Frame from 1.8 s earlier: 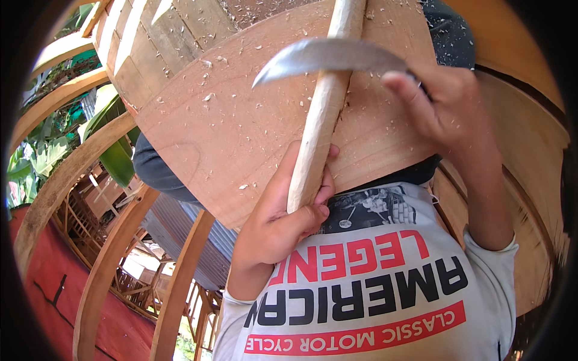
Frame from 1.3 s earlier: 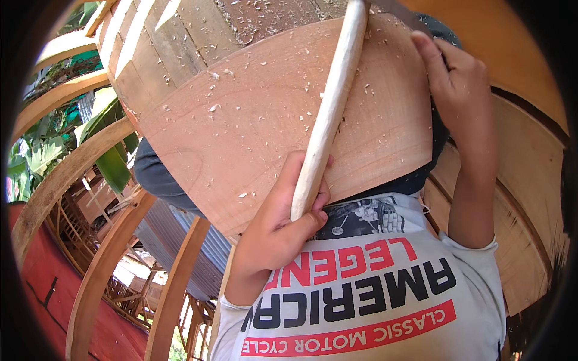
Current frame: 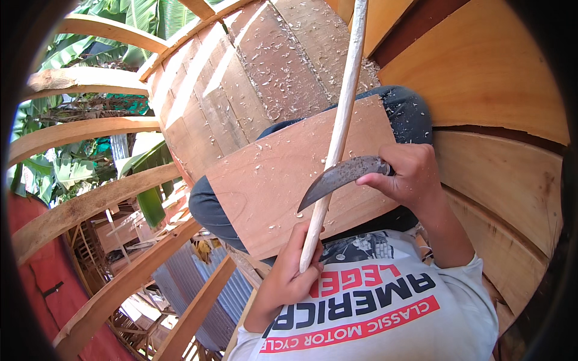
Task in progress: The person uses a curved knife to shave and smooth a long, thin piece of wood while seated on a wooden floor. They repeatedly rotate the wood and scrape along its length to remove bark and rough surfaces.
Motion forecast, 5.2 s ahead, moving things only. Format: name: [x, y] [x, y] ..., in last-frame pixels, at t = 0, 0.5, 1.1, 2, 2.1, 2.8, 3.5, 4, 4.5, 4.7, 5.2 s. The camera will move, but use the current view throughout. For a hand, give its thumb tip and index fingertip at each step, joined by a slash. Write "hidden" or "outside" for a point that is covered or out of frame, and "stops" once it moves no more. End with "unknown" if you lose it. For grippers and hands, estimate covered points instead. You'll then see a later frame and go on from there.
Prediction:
long wooden slat with bark edge: [342, 125] [339, 138] [330, 121] [206, 164] [207, 167] [273, 162] [315, 131] [317, 122] [289, 139] [297, 140] [300, 159]
curved knife: [350, 170] [406, 94] [373, 100] [388, 142] [387, 136] [445, 109] [406, 164] [347, 155] [343, 152] [331, 156] [417, 53]
left hand: [321, 269]/[321, 228] [305, 290]/[307, 249] [315, 262]/[311, 221] [337, 198]/[301, 152] [339, 198]/[302, 151] [318, 238]/[298, 211] [278, 226]/[242, 213] [285, 226]/[250, 229] [288, 232]/[257, 234] [292, 235]/[263, 234] [290, 247]/[264, 250]
right hand: [352, 183]/[391, 170] [408, 112]/[425, 131] [368, 147]/[394, 152] [353, 215]/[363, 205] [355, 212]/[365, 202] [415, 177]/[421, 165] [403, 165]/[398, 184] [358, 167]/[390, 162] [362, 158]/[389, 158] [343, 169]/[374, 162] [409, 84]/[426, 109]

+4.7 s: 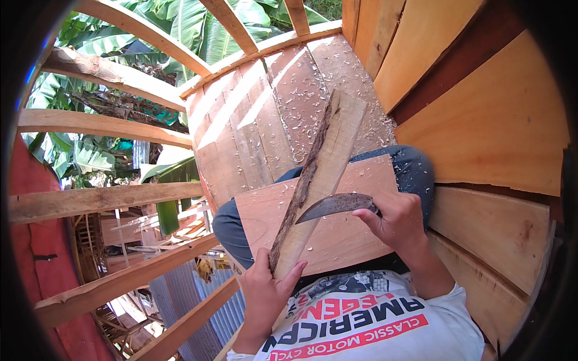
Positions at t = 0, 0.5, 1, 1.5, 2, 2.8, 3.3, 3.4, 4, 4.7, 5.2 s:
long wooden slat with bark edge: [317, 184] [317, 200] [312, 199] [295, 208] [308, 199] [302, 213] [309, 204] [314, 203] [310, 219] [324, 227] [324, 227]
curved knife: [343, 202] [425, 119] [327, 216] [409, 143] [353, 191] [409, 141] [325, 218] [333, 212] [416, 127] [416, 139] [350, 220]
left hand: [301, 262]/[277, 258] [298, 273]/[274, 272] [299, 273]/[277, 272] [293, 276]/[272, 276] [295, 274]/[275, 273] [297, 279]/[275, 281] [298, 283]/[292, 280] [301, 286]/[297, 283] [290, 292]/[295, 295] [299, 295]/[307, 300] [304, 291]/[310, 299]
right hand: [351, 213]/[377, 210] [414, 147]/[427, 168] [346, 218]/[374, 216] [405, 166]/[422, 180] [364, 205]/[388, 207] [407, 163]/[420, 176] [336, 230]/[368, 223] [344, 222]/[377, 215] [408, 154]/[416, 171] [410, 159]/[420, 175] [364, 221]/[387, 214]

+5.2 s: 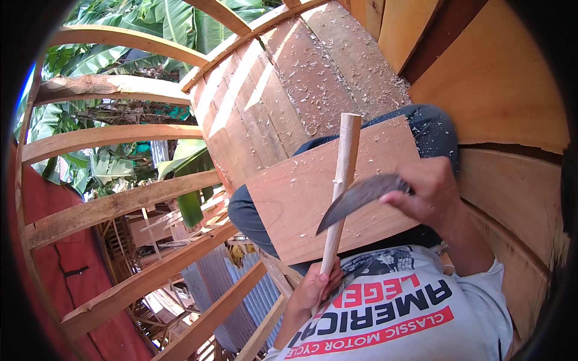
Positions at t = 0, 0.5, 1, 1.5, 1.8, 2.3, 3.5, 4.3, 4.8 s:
long wooden slat with bark edge: [340, 203] [349, 206] [345, 202] [350, 189] [356, 194] [357, 192] [342, 199] [322, 170] [325, 177]
curved knife: [363, 193] [360, 168] [358, 171] [354, 193] [343, 240] [353, 209] [343, 184] [334, 174] [330, 203]
left hand: [323, 275]/[332, 281] [330, 271]/[336, 276] [332, 268]/[332, 269] [336, 269]/[329, 259] [337, 269]/[334, 257] [339, 272]/[344, 254] [336, 270]/[331, 272] [327, 262]/[326, 264] [332, 255]/[323, 256]
right hand: [378, 193]/[405, 183] [364, 201]/[391, 192] [362, 193]/[385, 188] [351, 210]/[380, 197] [350, 214]/[380, 194] [348, 179]/[380, 169] [359, 141]/[387, 139] [351, 174]/[379, 165] [343, 208]/[368, 196]

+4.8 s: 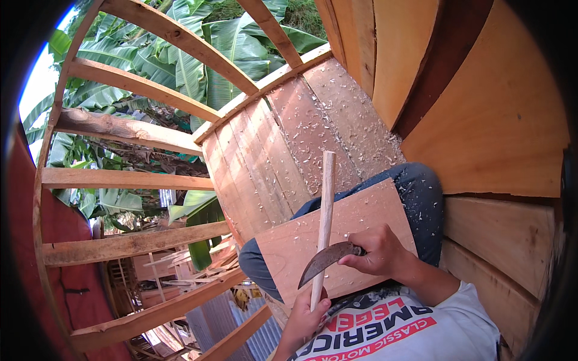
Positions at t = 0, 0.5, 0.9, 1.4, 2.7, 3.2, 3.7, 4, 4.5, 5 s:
long wooden slat with bark edge: [324, 235] [317, 222] [326, 237] [347, 272] [352, 278] [354, 276] [355, 272] [354, 271] [357, 267] [359, 268]
curved knife: [327, 257] [337, 234] [343, 235] [349, 278] [387, 179] [389, 213] [358, 270] [354, 263] [353, 262] [361, 256]
left hand: [329, 299]/[323, 300] [310, 287]/[289, 287] [318, 299]/[297, 299] [334, 328]/[318, 328] [334, 330]/[320, 329] [335, 328]/[322, 328] [333, 328]/[322, 327] [332, 327]/[322, 325] [333, 325]/[323, 319] [334, 324]/[325, 318]
right hand: [338, 262]/[360, 250] [345, 243]/[371, 233] [352, 245]/[377, 238] [354, 279]/[378, 271] [390, 211]/[413, 213] [386, 237]/[414, 239] [364, 262]/[393, 258] [361, 254]/[389, 249] stops

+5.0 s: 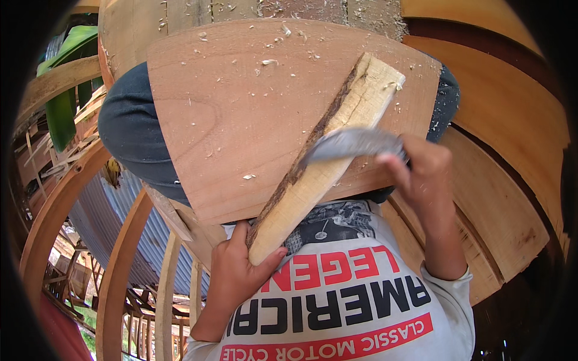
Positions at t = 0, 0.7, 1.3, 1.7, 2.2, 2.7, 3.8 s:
long wooden slat with bark edge: [327, 155] [328, 162] [294, 151] [284, 152] [248, 165] [270, 147] [309, 105]
curved knife: [355, 142] [377, 123] [366, 119] [367, 84] [267, 146] [345, 146] [404, 42]
left hand: [284, 247]/[258, 229] [284, 247]/[256, 231] [263, 238]/[262, 241] [258, 235]/[257, 242] [241, 269]/[237, 251] [282, 272]/[259, 251] [295, 251]/[281, 229]
right hand: [379, 142]/[409, 149] [400, 135]/[424, 148] [392, 134]/[398, 144] [402, 98]/[408, 108] [318, 176]/[331, 158] [381, 131]/[395, 133] [424, 58]/[423, 68]

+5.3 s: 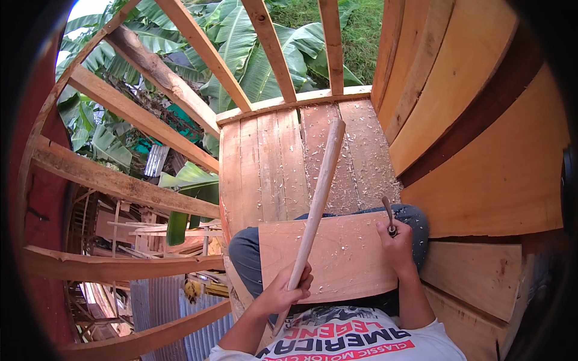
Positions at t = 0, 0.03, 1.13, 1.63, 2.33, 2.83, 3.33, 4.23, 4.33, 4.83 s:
long wooden slat with bark edge: [314, 217] [306, 207] [332, 248] [348, 223] [353, 214] [361, 215] [348, 208] [373, 215] [373, 216] [379, 216]
curved knife: [388, 212] [389, 213] [424, 186] [443, 188] [362, 249] [366, 246] [359, 262] [369, 263] [376, 252] [368, 269]
left hand: [308, 294]/[303, 280] [306, 288]/[300, 273] [357, 235]/[361, 213] [321, 286]/[304, 262] [319, 285]/[313, 277] [323, 296]/[321, 287] [325, 292]/[320, 284] [340, 305]/[333, 295] [341, 307]/[333, 299] [337, 302]/[326, 292]
right hand: [379, 224]/[385, 237] [378, 225]/[385, 238] [387, 205]/[387, 199] [407, 195]/[409, 191] [365, 250]/[377, 257] [364, 252]/[396, 242] [358, 263]/[381, 257] [365, 265]/[392, 254] [384, 245]/[405, 243] [360, 274]/[387, 262]

